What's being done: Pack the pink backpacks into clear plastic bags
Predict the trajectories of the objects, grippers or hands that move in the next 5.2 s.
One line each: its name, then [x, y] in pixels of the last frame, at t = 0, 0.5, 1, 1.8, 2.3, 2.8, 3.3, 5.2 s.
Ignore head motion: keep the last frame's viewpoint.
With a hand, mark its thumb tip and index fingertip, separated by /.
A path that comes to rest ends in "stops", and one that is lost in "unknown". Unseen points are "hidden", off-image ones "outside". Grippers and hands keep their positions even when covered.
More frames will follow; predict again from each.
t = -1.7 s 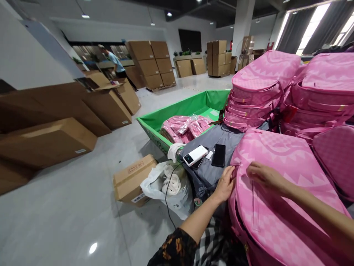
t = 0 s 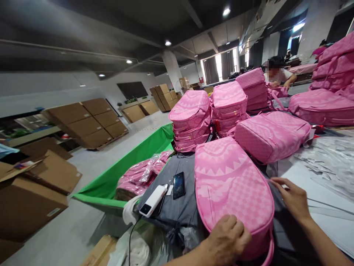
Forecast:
pink patterned backpack: [232, 191] [233, 187] [226, 180] [223, 180] [225, 178] [229, 181] [228, 180] [221, 186]
left hand: [246, 233]/[243, 230] [211, 206]/[205, 195] [209, 209]/[207, 212] [265, 237]/[263, 219] [269, 211]/[270, 219] [258, 241]/[252, 244] [232, 218]/[232, 206] outside
right hand: [268, 181]/[267, 181] [243, 228]/[234, 225] [234, 212]/[230, 212] [265, 217]/[264, 207] [261, 235]/[257, 232] [245, 241]/[253, 257] [246, 241]/[238, 235] [187, 256]/[191, 256]

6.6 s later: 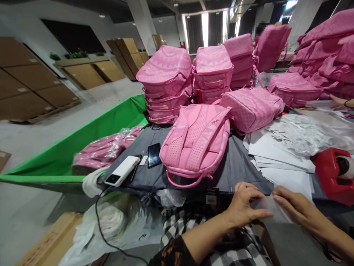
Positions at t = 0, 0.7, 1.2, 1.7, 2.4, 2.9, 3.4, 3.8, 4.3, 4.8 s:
white tissue paper sheet: [273, 209] [241, 208] [231, 205] [224, 193] [225, 191] [207, 192] [209, 195] [212, 195] [216, 206] [219, 198]
left hand: [280, 220]/[269, 193] [214, 193]/[210, 183] [202, 182]/[208, 192] [226, 200]/[219, 190] [208, 179]/[206, 176] [202, 177]/[202, 178] [207, 179]/[206, 175] [205, 178]/[209, 181] [205, 180]/[209, 186] [203, 178]/[210, 173]
right hand: [271, 196]/[274, 205] [243, 205]/[240, 203] [228, 194]/[233, 197] [203, 179]/[210, 177] [209, 170]/[214, 172] [203, 179]/[202, 177] [206, 185]/[204, 183] [206, 174]/[207, 174] [207, 178]/[208, 181] [205, 175]/[211, 178]

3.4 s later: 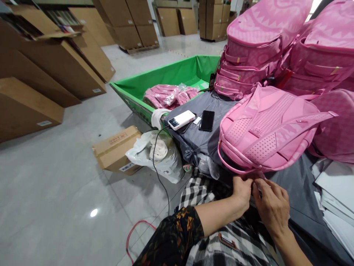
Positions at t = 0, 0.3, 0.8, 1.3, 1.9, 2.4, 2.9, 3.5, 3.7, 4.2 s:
pink patterned backpack: [267, 130] [268, 132] [269, 131] [268, 132] [264, 134] [264, 139] [262, 136] [266, 137] stops
white tissue paper sheet: [254, 196] [256, 198] [261, 212] [270, 209] [271, 207] [272, 208] [268, 207] [269, 204] [266, 203] [263, 204]
left hand: [256, 178]/[257, 175] [256, 176]/[257, 182] [258, 179]/[262, 189] [264, 179]/[266, 176] [272, 184]/[264, 180] [274, 189]/[266, 190] [272, 188]/[263, 187] [275, 188]/[270, 182] [265, 180]/[262, 175] [267, 182]/[259, 175]
right hand: [257, 185]/[254, 181] [260, 174]/[261, 175] [260, 179]/[258, 182] [262, 175]/[262, 181] [318, 198]/[313, 197] outside outside [268, 180]/[269, 187] [270, 181]/[269, 185] [264, 182]/[262, 183]

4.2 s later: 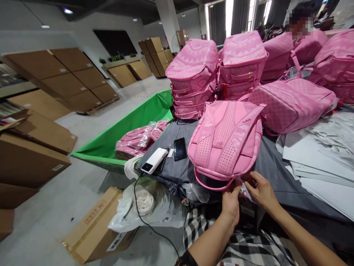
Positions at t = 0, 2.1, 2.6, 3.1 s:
pink patterned backpack: [227, 142] [232, 145] [228, 146] [236, 154]
left hand: [241, 181]/[237, 177] [191, 122]/[190, 124] [187, 101]/[186, 102] [225, 115]/[222, 113]
right hand: [243, 181]/[243, 182] [197, 134]/[201, 138] [197, 113]/[197, 115] [260, 132]/[261, 137]

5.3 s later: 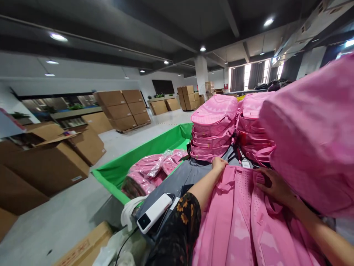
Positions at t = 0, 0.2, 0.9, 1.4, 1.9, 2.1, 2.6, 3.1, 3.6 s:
pink patterned backpack: [246, 225] [247, 232] [261, 259] [255, 244] [242, 228] [246, 239] [245, 237] [243, 233] [246, 242]
right hand: [256, 182]/[255, 171] [254, 184]/[252, 174] [253, 185]/[255, 186] [254, 180]/[250, 177] [246, 171]/[247, 167] [249, 186]/[246, 178] [242, 219]/[237, 205] outside outside

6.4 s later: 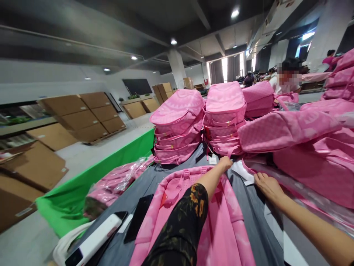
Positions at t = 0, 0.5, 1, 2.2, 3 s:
clear plastic bag: [260, 176] [260, 176] [260, 176] [257, 174] [198, 258]
right hand: [261, 180]/[255, 181] [268, 179]/[262, 180] [259, 197]/[248, 191] [263, 161]/[262, 169] [151, 261]/outside

